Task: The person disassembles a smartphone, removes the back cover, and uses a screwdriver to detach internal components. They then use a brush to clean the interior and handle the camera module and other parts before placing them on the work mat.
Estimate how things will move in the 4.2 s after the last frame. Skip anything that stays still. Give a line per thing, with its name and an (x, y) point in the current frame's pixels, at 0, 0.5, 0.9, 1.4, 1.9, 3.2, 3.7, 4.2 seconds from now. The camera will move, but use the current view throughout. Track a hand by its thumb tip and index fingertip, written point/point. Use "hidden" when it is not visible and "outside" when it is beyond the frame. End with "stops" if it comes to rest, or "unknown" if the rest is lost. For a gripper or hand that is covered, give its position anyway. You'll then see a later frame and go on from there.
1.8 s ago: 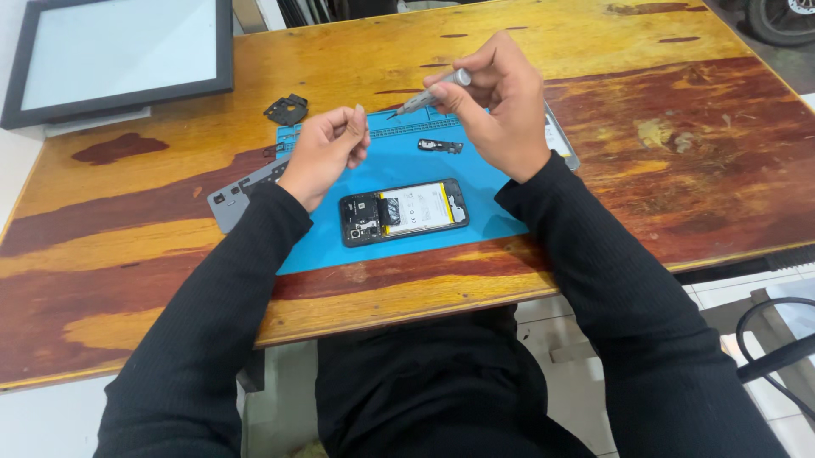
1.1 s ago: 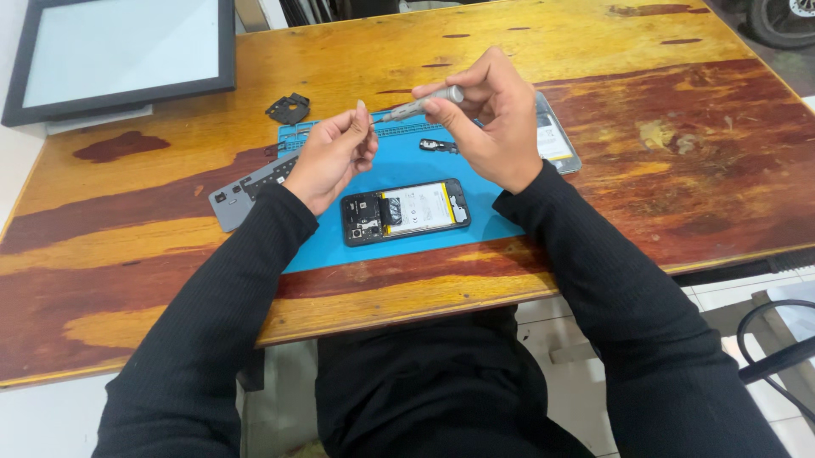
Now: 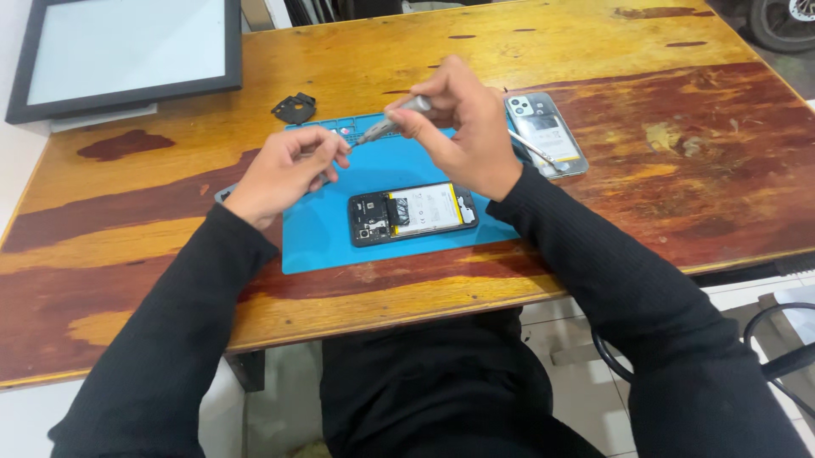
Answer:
silver precision screwdriver: (390, 122) (354, 159) (363, 161) (364, 168) (360, 172) (359, 193) stops
left hand: (337, 144)/(346, 155) (343, 215)/(355, 205) (351, 211)/(368, 196) (354, 211)/(369, 196) (349, 212)/(364, 200) (343, 233)/(362, 224) (342, 229)/(362, 221) (316, 196)/(338, 180)
right hand: (400, 113)/(426, 100) (335, 145)/(355, 120) (344, 149)/(358, 120) (346, 156)/(358, 128) (346, 161)/(352, 134) (346, 188)/(351, 160) (340, 200)/(355, 170) (343, 200)/(360, 171)

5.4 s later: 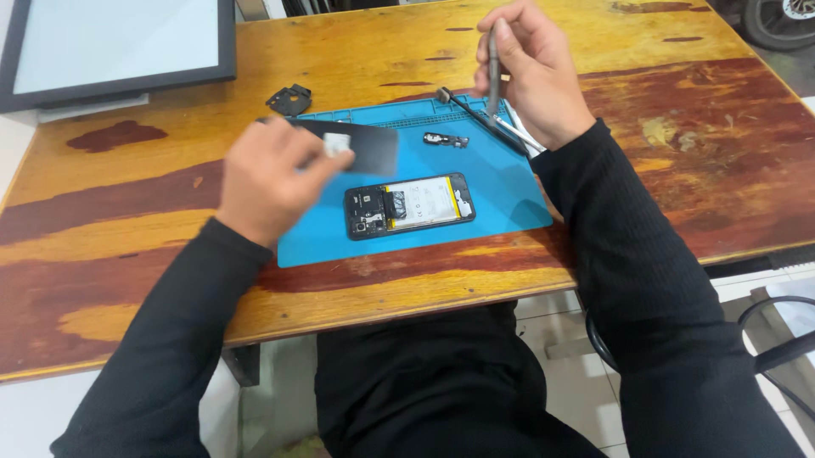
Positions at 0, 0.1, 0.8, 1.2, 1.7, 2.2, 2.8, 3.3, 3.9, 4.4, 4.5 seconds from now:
silver precision screwdriver: (493, 74) (489, 85) (465, 151) (454, 170) (462, 177) (462, 177) (490, 105) (492, 112) (457, 129) (431, 180) (426, 183)
black phone back cover: (341, 146) (352, 150) (407, 181) (401, 204) (405, 207) (411, 206) (415, 204) (288, 133) (259, 151) (254, 159) (254, 159)
small black cleaning brush: (480, 118) (480, 118) (480, 118) (480, 118) (480, 118) (480, 118) (480, 118) (437, 133) (328, 143) (335, 219) (340, 220)
left hand: (334, 156)/(337, 155) (352, 171)/(376, 164) (368, 211)/(364, 148) (366, 249)/(373, 181) (370, 251)/(375, 185) (389, 242)/(384, 185) (398, 241)/(382, 185) (288, 167)/(254, 141) (296, 175)/(267, 137) (344, 185)/(344, 182) (344, 189)/(345, 184)
right hand: (496, 23)/(480, 31) (483, 49)/(466, 54) (446, 212)/(430, 142) (447, 235)/(426, 170) (454, 234)/(431, 174) (453, 232)/(430, 172) (476, 117)/(481, 105) (482, 123)/(485, 116) (445, 144)/(446, 145) (405, 201)/(430, 213) (401, 207)/(427, 213)

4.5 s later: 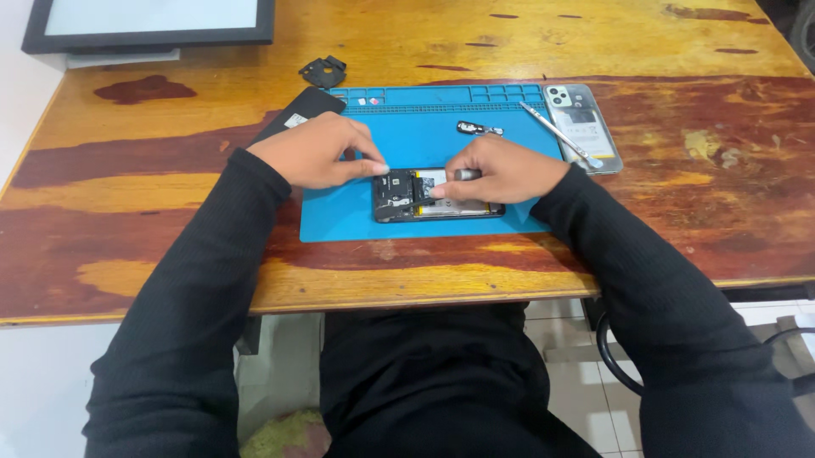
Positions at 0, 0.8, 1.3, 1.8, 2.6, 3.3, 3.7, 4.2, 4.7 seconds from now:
silver precision screwdriver: (465, 174) (484, 146) (490, 155) (475, 165) (543, 135) (565, 130) (578, 128) (557, 152) (521, 156)
small black cleaning brush: (420, 204) (442, 178) (441, 183) (430, 190) (503, 161) (523, 166) (527, 171) (510, 204) (471, 201)
left hand: (380, 170)/(381, 165) (373, 174)/(383, 168) (393, 238)/(394, 173) (398, 236)/(395, 171) (408, 234)/(401, 166) (444, 225)/(460, 174) (443, 226)/(456, 177) (404, 241)/(424, 177) (391, 244)/(411, 176)
right hand: (437, 195)/(461, 206) (451, 170)/(491, 166) (457, 179)/(500, 175) (445, 185)/(488, 178) (509, 156)/(555, 159) (532, 159)/(568, 156) (546, 162)/(578, 159) (526, 187)/(578, 174) (487, 187)/(544, 175)

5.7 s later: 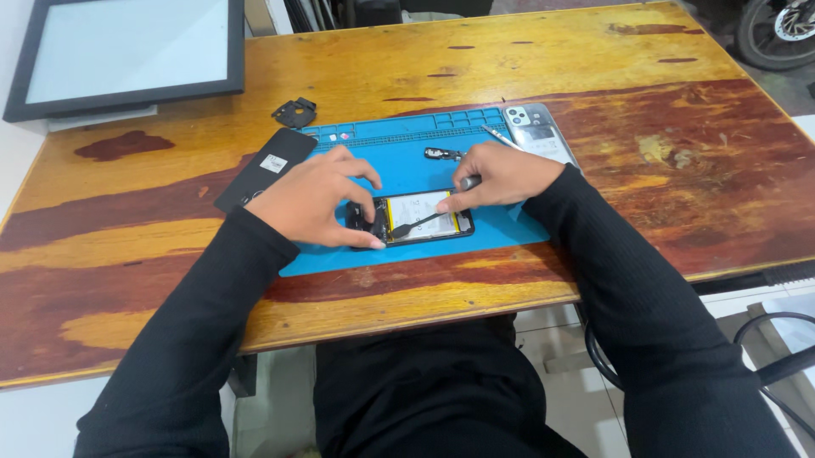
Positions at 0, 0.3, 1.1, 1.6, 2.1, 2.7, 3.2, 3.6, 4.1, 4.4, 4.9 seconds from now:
silver precision screwdriver: (470, 182) (464, 181) (468, 173) (446, 176) (449, 178) (436, 176) (434, 179) (423, 190) (455, 179) (447, 185) (435, 189)
small black cleaning brush: (423, 220) (415, 218) (416, 210) (395, 200) (398, 210) (387, 198) (386, 205) (378, 216) (405, 213) (395, 218) (385, 214)
left hand: (374, 253)/(360, 225) (370, 250)/(356, 224) (367, 246)/(378, 213) (359, 259)/(368, 193) (352, 260)/(369, 196) (365, 259)/(367, 195) (354, 264)/(371, 197) (349, 265)/(364, 197) (359, 234)/(365, 201) (355, 234)/(366, 199) (347, 231)/(367, 197)
right hand: (442, 211)/(481, 207) (435, 208)/(474, 205) (436, 202)/(480, 190) (415, 197)/(454, 186) (419, 205)/(462, 196) (405, 194)/(445, 190) (401, 199)/(443, 191) (395, 211)/(437, 202) (427, 208)/(468, 197) (416, 212)/(461, 201) (409, 210)/(452, 204)

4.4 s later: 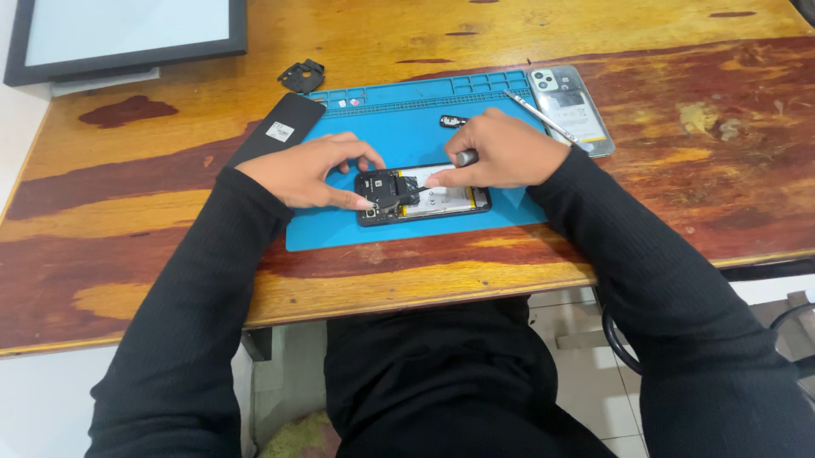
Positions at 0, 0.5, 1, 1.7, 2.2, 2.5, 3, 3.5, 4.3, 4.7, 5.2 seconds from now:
silver precision screwdriver: (466, 158) (454, 162) (462, 160) (470, 165) (503, 146) (503, 147) (548, 120) (544, 135) (547, 109) (552, 97) (555, 92)
black phone back cover: (276, 134) (276, 134) (276, 134) (276, 134) (276, 134) (276, 134) (276, 134) (276, 134) (295, 141) (398, 180) (432, 200)
small black cleaning brush: (410, 193) (400, 190) (406, 190) (414, 204) (449, 196) (451, 197) (497, 173) (500, 190) (484, 146) (482, 129) (480, 120)
left hand: (369, 211)/(380, 173) (360, 207)/(381, 171) (351, 231)/(380, 171) (356, 237)/(382, 171) (365, 241)/(379, 174) (395, 235)/(398, 158) (432, 227)/(435, 164) (430, 227)/(431, 164) (315, 155)/(268, 142) (403, 209)/(398, 146) (432, 234)/(427, 183)
right hand: (433, 187)/(481, 175) (425, 185)/(472, 178) (423, 188)/(467, 181) (435, 195)/(469, 189) (469, 185)/(522, 164) (472, 184)/(528, 162) (521, 163)/(561, 151) (520, 178)/(557, 168) (510, 139)/(545, 131) (511, 122)/(555, 125) (510, 116)/(558, 120)

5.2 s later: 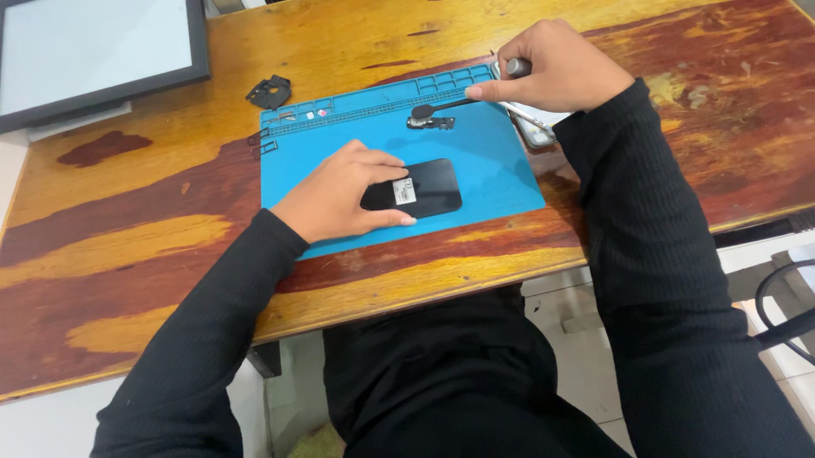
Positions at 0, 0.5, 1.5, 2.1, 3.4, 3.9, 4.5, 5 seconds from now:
silver precision screwdriver: (518, 67) (517, 67) (508, 71) (506, 74) (496, 89) (497, 91) (503, 94) (510, 89)
black phone back cover: (400, 192) (401, 190) (345, 174) (276, 139) (234, 169) (242, 170) (261, 193) (261, 193)
small black cleaning brush: (447, 106) (447, 106) (442, 111) (441, 113) (437, 128) (440, 130) (446, 133) (451, 128)
left hand: (409, 227)/(401, 176) (402, 223)/(401, 179) (366, 202)/(322, 162) (310, 154)/(249, 151) (247, 154)/(216, 175) (255, 155)/(222, 171) (272, 139)/(252, 136) (292, 149)/(282, 147)
right hand: (475, 98)/(526, 95) (475, 97)/(518, 93) (469, 99)/(511, 95) (465, 104)/(508, 100) (462, 119)/(506, 112) (464, 120)/(511, 118) (470, 125)/(520, 119) (477, 120)/(525, 112)

